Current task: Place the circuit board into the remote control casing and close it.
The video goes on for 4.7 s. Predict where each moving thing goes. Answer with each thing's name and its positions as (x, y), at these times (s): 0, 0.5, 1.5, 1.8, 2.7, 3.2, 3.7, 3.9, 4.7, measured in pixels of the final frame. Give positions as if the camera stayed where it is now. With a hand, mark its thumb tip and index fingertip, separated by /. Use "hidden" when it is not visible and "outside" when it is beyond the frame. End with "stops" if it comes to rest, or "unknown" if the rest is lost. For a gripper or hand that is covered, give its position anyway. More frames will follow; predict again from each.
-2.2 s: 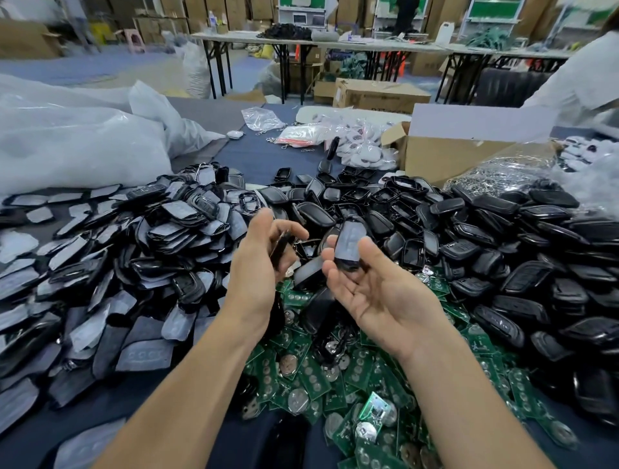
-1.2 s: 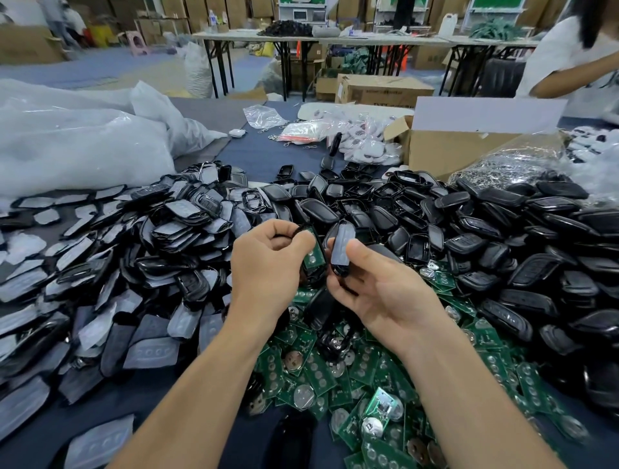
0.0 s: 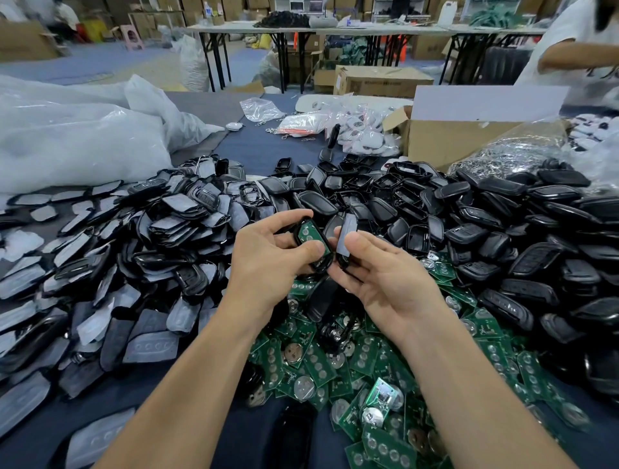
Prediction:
black remote casing half with circuit board: (311, 243) (314, 249) (327, 248) (327, 255) (348, 255) (337, 247) (333, 252) (332, 253) (333, 259)
remote cover with grey film: (346, 239) (347, 239) (335, 248) (334, 255) (352, 255) (342, 247) (339, 252) (337, 253) (334, 257)
left hand: (324, 247)/(315, 212) (326, 263)/(323, 224) (326, 260)/(335, 229) (328, 272)/(329, 235) (332, 247)/(332, 238) (337, 269)/(338, 223) (334, 269)/(334, 229) (335, 269)/(332, 231) (320, 243)/(327, 235)
right hand: (346, 238)/(334, 234) (347, 239)/(334, 234) (320, 270)/(332, 245) (322, 281)/(329, 254) (339, 269)/(334, 233) (324, 266)/(332, 235) (338, 281)/(334, 248) (331, 285)/(332, 249) (332, 270)/(326, 245)

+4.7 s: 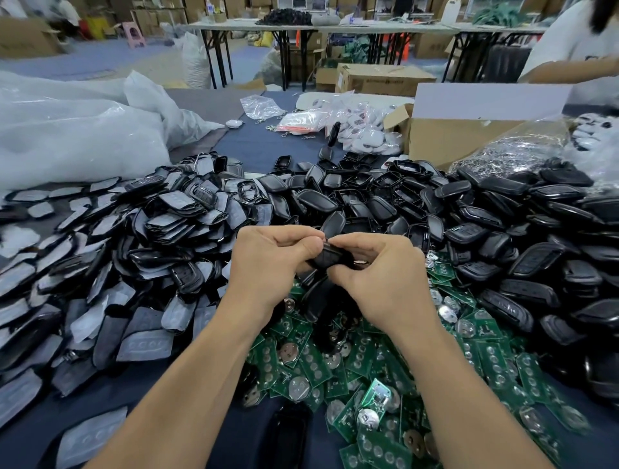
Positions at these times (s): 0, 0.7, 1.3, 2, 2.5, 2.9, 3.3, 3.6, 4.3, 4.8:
black remote casing half with circuit board: (331, 257) (335, 255) (330, 242) (353, 219) (552, 167) stops
remote cover with grey film: (332, 255) (336, 252) (331, 242) (353, 219) (552, 166) stops
black remote casing half: hidden hidden hidden hidden (320, 260) (297, 237) (326, 242) (337, 233) (328, 252) (337, 247)
green circuit board: hidden hidden hidden hidden hidden hidden hidden hidden (370, 266) (348, 249)
left hand: (318, 242)/(325, 233) (324, 243)/(333, 234) (326, 223)/(339, 220) (296, 206)/(333, 220) (337, 255)/(340, 238) (301, 232)/(304, 212) (338, 237)/(341, 228) (346, 234)/(347, 225) (323, 246)/(331, 227) (329, 261)/(341, 217)
right hand: (330, 268)/(324, 243) (336, 259)/(330, 244) (333, 249)/(328, 237) (354, 224)/(344, 221) (375, 271)/(356, 255) (361, 234)/(366, 215) (347, 240)/(342, 239) (370, 229)/(363, 253) (373, 257)/(366, 259) (359, 243)/(358, 241)

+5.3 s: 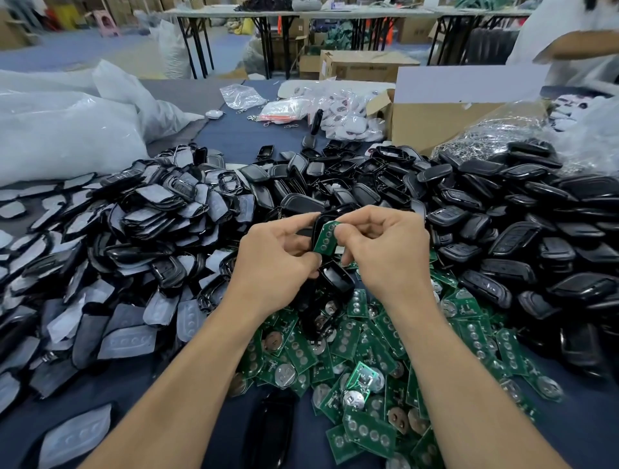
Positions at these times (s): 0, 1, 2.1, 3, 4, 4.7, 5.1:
black remote casing half: (324, 234) (320, 238) (168, 186) (217, 194) (279, 238) (273, 227) (264, 225)
green circuit board: (327, 238) (321, 237) (167, 186) (215, 191) (278, 239) (274, 228) (278, 228)
remote cover with grey film: hidden hidden hidden (288, 221) (325, 240) (316, 216) (315, 227)
left hand: (315, 259)/(331, 215) (320, 254)/(320, 222) (185, 190)/(176, 185) (230, 201)/(223, 188) (305, 232)/(316, 223) (309, 227)/(312, 233) (271, 224)/(294, 215)
right hand: (339, 229)/(335, 228) (328, 232)/(325, 223) (281, 229)/(265, 228) (292, 231)/(290, 235) (338, 223)/(316, 232) (307, 244)/(312, 208) (311, 252)/(306, 223)

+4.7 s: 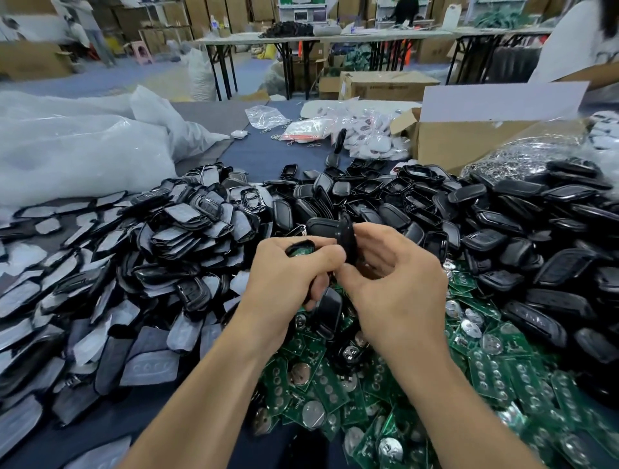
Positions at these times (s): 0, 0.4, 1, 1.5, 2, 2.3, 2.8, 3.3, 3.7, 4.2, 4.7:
black remote casing half: (302, 250) (291, 247) (313, 253) (322, 246) (332, 255) (331, 257) (344, 263) (341, 264) (342, 255) (338, 261) (340, 267)
green circuit board: (303, 251) (306, 251) (311, 250) (321, 246) hidden hidden hidden hidden hidden hidden hidden
remote cover with grey film: (346, 239) (345, 251) (340, 252) (344, 246) (338, 253) (336, 255) (348, 263) (343, 263) (345, 254) (340, 260) (340, 265)
left hand: (339, 251)/(343, 257) (298, 246)/(322, 237) (317, 250)/(322, 224) (330, 254)/(327, 219) (349, 268)/(341, 226) (352, 270)/(341, 231) (337, 248)/(347, 238) (327, 248)/(341, 240) (350, 270)/(343, 227) (332, 240)/(341, 238) (332, 246)/(342, 241)
right hand: (336, 268)/(342, 231) (342, 278)/(336, 246) (334, 283)/(333, 243) (339, 278)/(340, 242) (334, 285)/(337, 246) (331, 283)/(333, 247) (343, 281)/(333, 239) (345, 279)/(338, 230) (345, 277)/(339, 243) (343, 279)/(338, 234) (346, 271)/(342, 250)

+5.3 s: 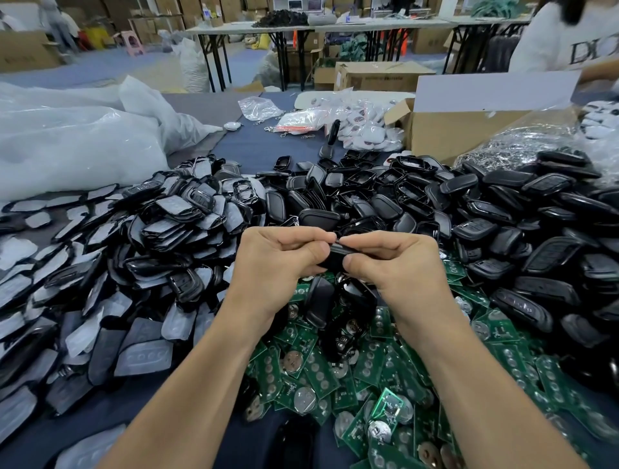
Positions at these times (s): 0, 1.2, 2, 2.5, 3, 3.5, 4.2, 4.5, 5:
black remote casing half: (338, 258) (329, 245) hidden hidden hidden hidden hidden hidden hidden
remote cover with grey film: (339, 255) (331, 245) hidden hidden hidden hidden hidden hidden hidden
black remote casing half: hidden hidden hidden hidden (328, 254) (304, 231) (285, 234) (293, 229) (321, 254)
green circuit board: hidden hidden hidden hidden hidden hidden hidden (373, 252) (350, 252)
left hand: (326, 245)/(335, 235) (329, 217)/(347, 234) (297, 216)/(317, 218) (325, 264)/(341, 231) (313, 260)/(329, 230) (307, 234)/(313, 205) (293, 239)/(308, 230) (296, 230)/(317, 222) (312, 230)/(339, 230)
right hand: (342, 261)/(340, 241) (324, 262)/(321, 254) (385, 244)/(387, 202) (380, 238)/(383, 216) (353, 277)/(338, 259) (367, 276)/(365, 254) (364, 274)/(361, 263) (389, 239)/(374, 245) (363, 249)/(359, 239)

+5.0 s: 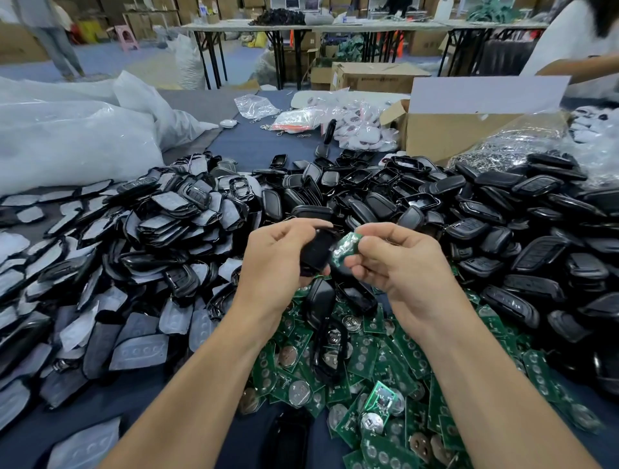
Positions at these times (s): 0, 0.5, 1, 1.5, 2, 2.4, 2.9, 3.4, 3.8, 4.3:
black remote casing half: (317, 250) (317, 244) (333, 229) (339, 240) (340, 244) (341, 244) (338, 245) (342, 239) (344, 241) (343, 246)
green circuit board: (345, 249) (351, 238) (358, 233) (346, 244) (345, 248) (344, 247) (341, 247) (342, 239) (344, 242) (344, 247)
left hand: (309, 227)/(335, 227) (317, 229)/(319, 216) (325, 247)/(315, 193) (322, 248)/(336, 230) (322, 252)/(340, 231) (326, 253)/(343, 233) (338, 258)/(339, 232) (337, 255)/(336, 229) (340, 258)/(343, 233) (338, 253)/(351, 231)
right hand: (358, 246)/(354, 236) (359, 244)/(362, 233) (364, 236)/(363, 232) (354, 234)/(352, 236) (355, 237)/(353, 242) (354, 235)/(351, 237) (349, 237)/(350, 243) (344, 232)/(353, 220) (348, 237)/(350, 232) (346, 247)/(343, 238)

